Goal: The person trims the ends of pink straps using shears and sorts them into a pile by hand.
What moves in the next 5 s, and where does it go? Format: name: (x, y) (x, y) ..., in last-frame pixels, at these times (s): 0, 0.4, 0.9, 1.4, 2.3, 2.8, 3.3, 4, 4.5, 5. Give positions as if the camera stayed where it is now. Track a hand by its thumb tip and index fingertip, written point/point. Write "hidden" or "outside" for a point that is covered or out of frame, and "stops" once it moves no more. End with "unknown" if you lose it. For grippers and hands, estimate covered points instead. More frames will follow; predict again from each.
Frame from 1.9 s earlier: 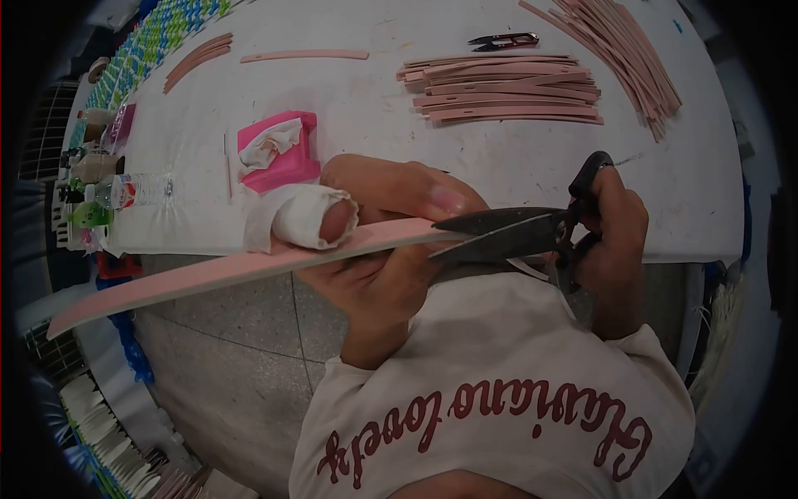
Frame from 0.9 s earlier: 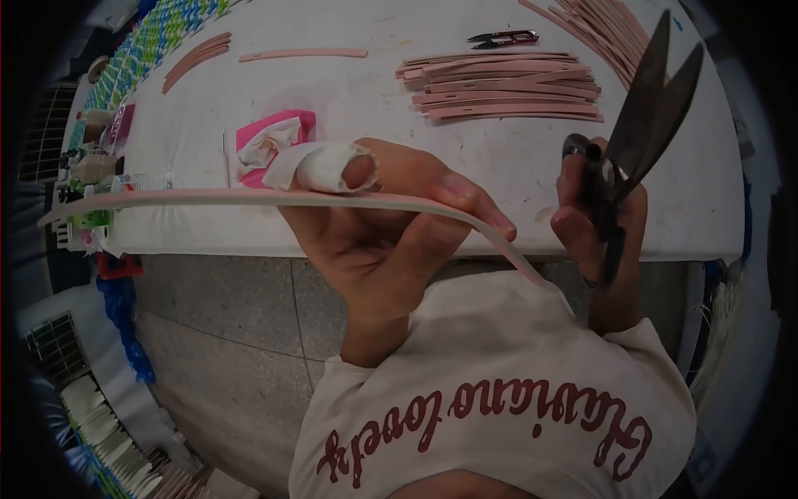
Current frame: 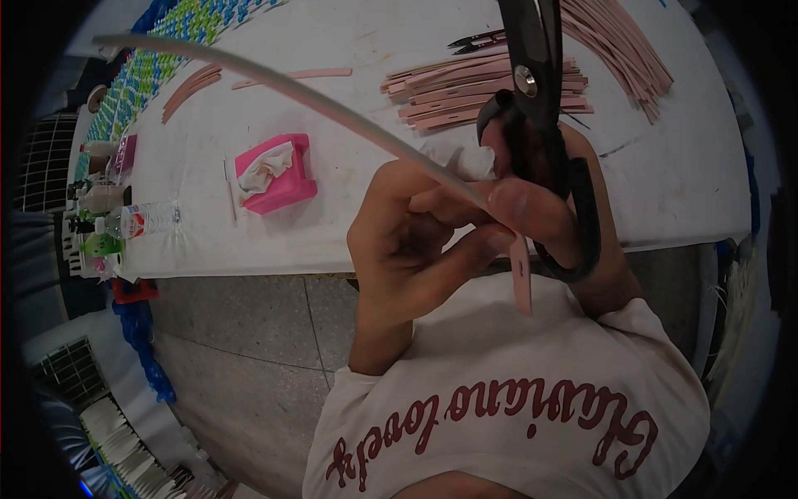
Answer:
large black shears: (531, 90) (587, 60) (547, 85) (522, 109) (473, 154) (499, 142) (565, 119) (596, 101) (506, 181) (463, 212)
pink strap: (368, 128) (504, 106) (456, 119) (398, 124) (307, 146) (295, 142) (345, 123) (370, 183) (319, 213) (318, 213)
left hand: (490, 232)/(432, 158) (523, 248)/(530, 167) (505, 241)/(491, 141) (476, 218)/(429, 114) (336, 165)/(261, 112) (313, 162)/(251, 116) (357, 142)/(314, 104) (466, 196)/(422, 160) (383, 200)/(346, 184) (360, 208)/(338, 190)
right hand: (480, 192)/(505, 167) (534, 138)/(534, 123) (500, 172)/(514, 158) (487, 200)/(504, 187) (455, 245)/(476, 226) (469, 234)/(479, 215) (494, 221)/(496, 181) (505, 189)/(518, 157) (467, 254)/(491, 193) (448, 268)/(479, 207)

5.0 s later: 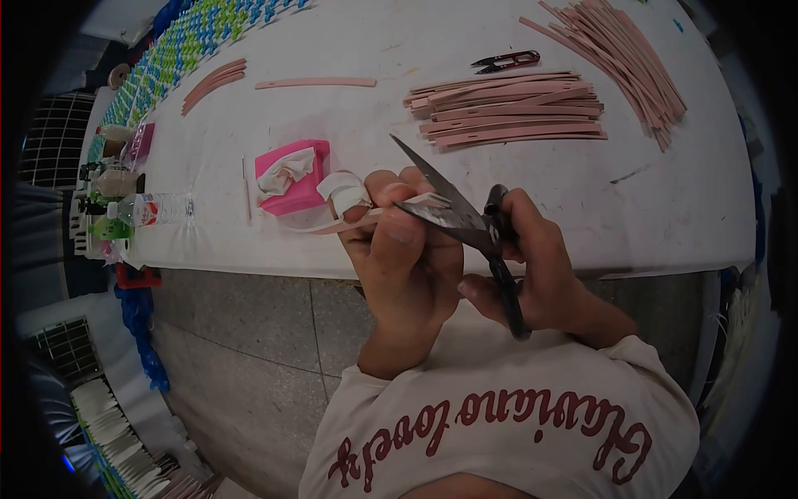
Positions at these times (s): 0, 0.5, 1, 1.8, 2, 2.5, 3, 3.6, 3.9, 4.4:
large black shears: (480, 232) (475, 229) (469, 216) (504, 74) (506, 80) (510, 84) (513, 86) (519, 85) (519, 85) (544, 71)
pink strap: (349, 225) (353, 214) (347, 198) (387, 76) (393, 82) (406, 83) (415, 80) (409, 86) (410, 86) (432, 55)
left hand: (389, 223)/(369, 205) (392, 216)/(389, 194) (383, 189)/(375, 173) (449, 22)/(444, 31) (459, 29)/(457, 36) (469, 36)/(462, 43) (469, 38)/(461, 46) (470, 40)/(457, 46) (472, 40)/(458, 44) (491, 20)/(474, 26)
right hand: (462, 284)/(495, 228) (462, 287)/(493, 230) (462, 274)/(490, 223) (493, 96)/(507, 108) (500, 101)/(516, 108) (505, 104)/(522, 110) (503, 106)/(518, 125) (511, 104)/(518, 121) (510, 104)/(520, 123) (534, 92)/(555, 121)

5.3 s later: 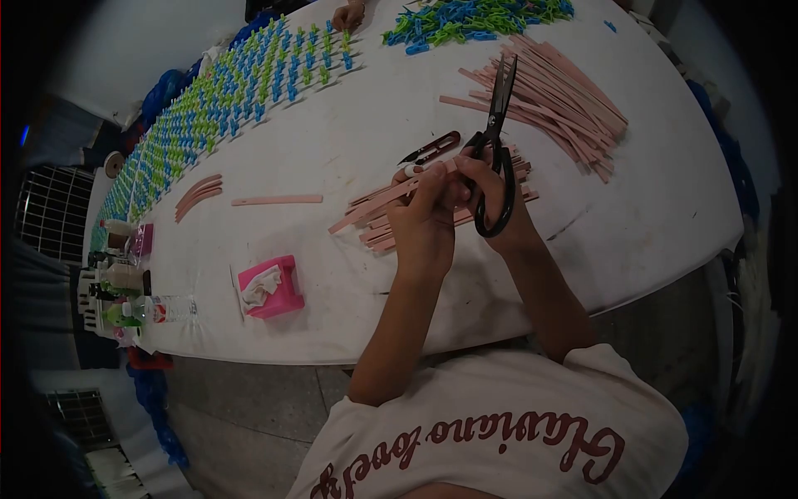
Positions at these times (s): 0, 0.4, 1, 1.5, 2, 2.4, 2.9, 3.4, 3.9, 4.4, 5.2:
large black shears: (493, 132) (490, 133) (494, 129) (466, 139) (471, 140) (467, 142) (468, 141) (463, 143) (459, 143) (463, 144) (457, 158)
pink strap: (393, 195) (393, 197) (369, 187) (357, 188) (364, 192) (354, 196) (347, 197) (333, 205) (316, 217) (314, 230) (298, 230)
left hand: (435, 168)/(429, 169) (438, 166)/(436, 168) (442, 174)/(425, 164) (437, 197)/(411, 168) (435, 196)/(405, 171) (414, 199)/(386, 173) (391, 198)/(368, 175) (325, 208)/(311, 186) (268, 228)/(256, 209) (235, 246)/(227, 227) (235, 243)/(234, 214)
right hand: (467, 156)/(463, 166) (469, 152)/(467, 170) (467, 162)/(466, 172) (452, 182)/(451, 187) (453, 181)/(456, 179) (454, 189)/(456, 182) (460, 191)/(460, 186) (458, 194)/(458, 189) (457, 196)/(454, 191) (462, 201)/(458, 193) (440, 225)/(439, 209)

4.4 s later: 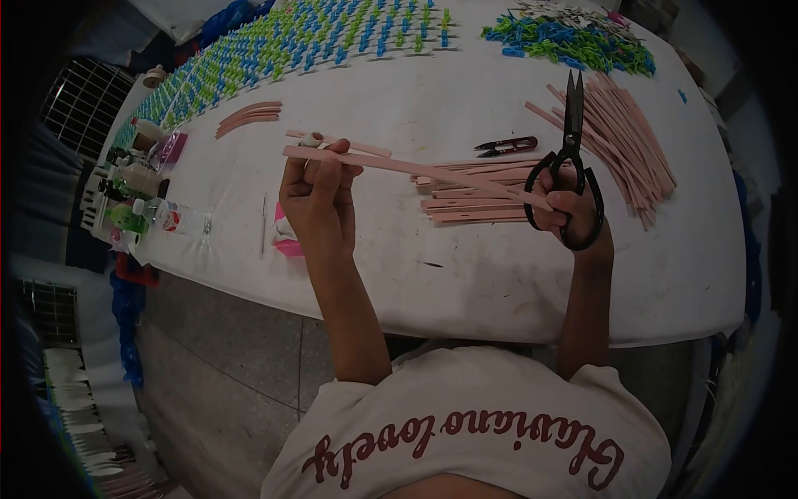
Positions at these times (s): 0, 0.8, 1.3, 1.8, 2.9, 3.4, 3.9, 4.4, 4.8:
large black shears: (571, 147) (565, 156) (633, 157) (662, 177) (677, 193) (646, 169) (616, 181) (523, 226) (522, 232)
pink strap: (419, 170) (407, 163) (490, 143) (628, 156) hidden hidden hidden hidden hidden
pink strap: hidden hidden hidden hidden (557, 209) (500, 230) (475, 255) (456, 271) (450, 257)
left hand: (324, 156)/(318, 136) (335, 150)/(338, 122) (377, 117)/(368, 98) (484, 151)/(473, 128) (565, 173)/(539, 94) (512, 183)/(511, 149) (483, 207)/(487, 180) (436, 230)/(428, 196) (427, 219)/(420, 179)
right hand: (556, 194)/(552, 187) (536, 208)/(533, 195) (597, 185)/(601, 176) (656, 178)/(655, 183) (665, 194)/(658, 197) (616, 187)/(613, 191) (550, 215)/(559, 208) (483, 256)/(513, 225) (477, 270)/(506, 244)

